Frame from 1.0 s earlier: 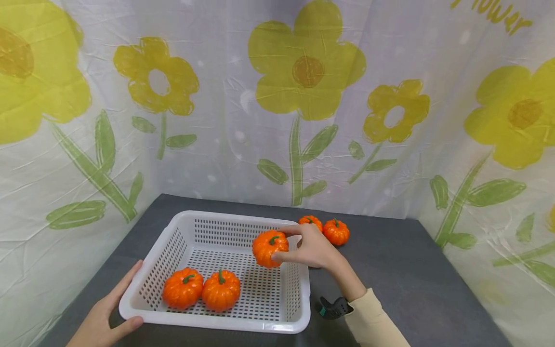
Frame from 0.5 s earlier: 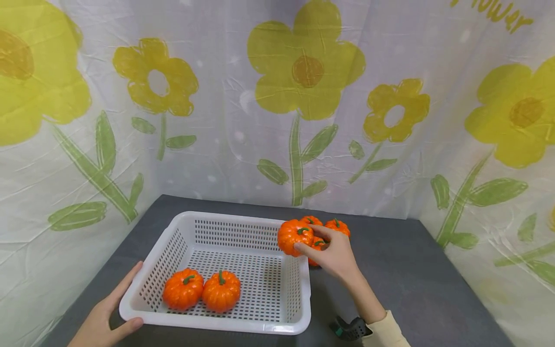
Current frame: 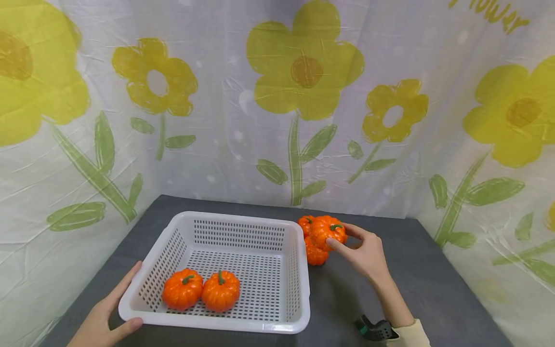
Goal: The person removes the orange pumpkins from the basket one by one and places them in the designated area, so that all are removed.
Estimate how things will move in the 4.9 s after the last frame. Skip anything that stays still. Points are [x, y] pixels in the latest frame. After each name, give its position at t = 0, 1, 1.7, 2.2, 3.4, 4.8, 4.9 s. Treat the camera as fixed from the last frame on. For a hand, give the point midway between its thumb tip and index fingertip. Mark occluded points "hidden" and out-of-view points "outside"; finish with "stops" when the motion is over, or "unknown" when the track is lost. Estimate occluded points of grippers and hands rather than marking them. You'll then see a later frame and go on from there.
small orange pumpkin: [328, 233] [344, 250] stops
right hand: [328, 231] [345, 246] [341, 250] [342, 250] [333, 230] [252, 197] [245, 196]

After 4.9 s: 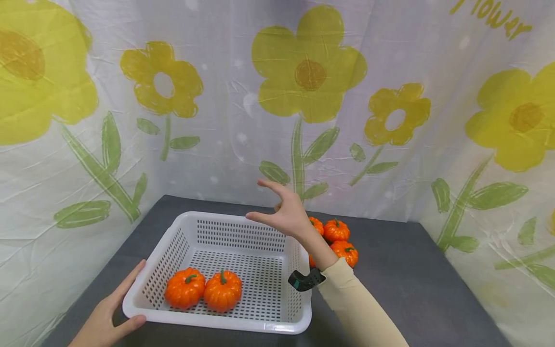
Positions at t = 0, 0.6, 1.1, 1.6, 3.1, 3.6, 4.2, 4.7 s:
small orange pumpkin: [223, 291] [223, 291] [223, 291] [223, 291] [221, 294] [218, 282] [235, 238] [259, 238]
right hand: [248, 197] [225, 217] [217, 246] [220, 271] [224, 282] [223, 270] [240, 235] [266, 236]

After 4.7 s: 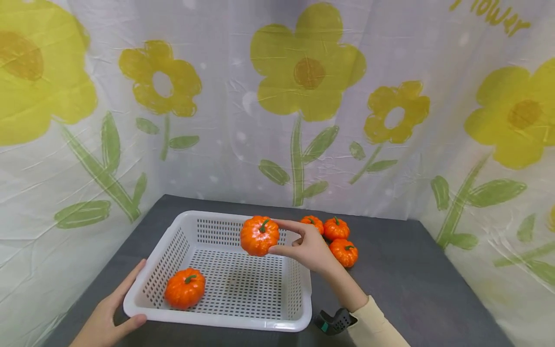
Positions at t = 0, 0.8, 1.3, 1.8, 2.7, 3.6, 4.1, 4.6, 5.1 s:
small orange pumpkin: [259, 236] [325, 238] [336, 254] [324, 275] [321, 277] stops
right hand: [266, 235] [329, 241] [340, 258] [328, 274] [323, 277] [326, 274] [327, 257] [301, 234] [247, 219]

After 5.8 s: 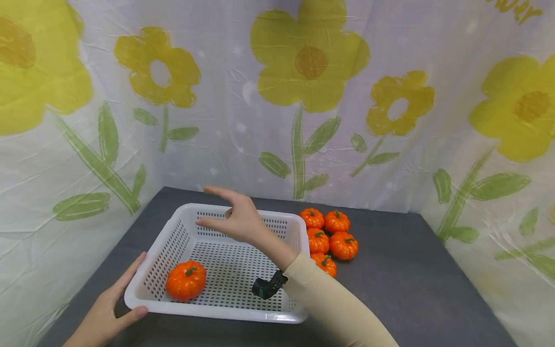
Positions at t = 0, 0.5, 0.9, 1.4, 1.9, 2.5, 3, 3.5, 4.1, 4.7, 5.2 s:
small orange pumpkin: [186, 280] [186, 280] [186, 280] [186, 280] [185, 281] [184, 265] [187, 243] [209, 240] [271, 235] [343, 246] [355, 266]
right hand: [196, 205] [189, 235] [191, 263] [186, 275] [186, 273] [188, 257] [191, 238] [212, 235] [273, 231] [345, 244] [356, 262]

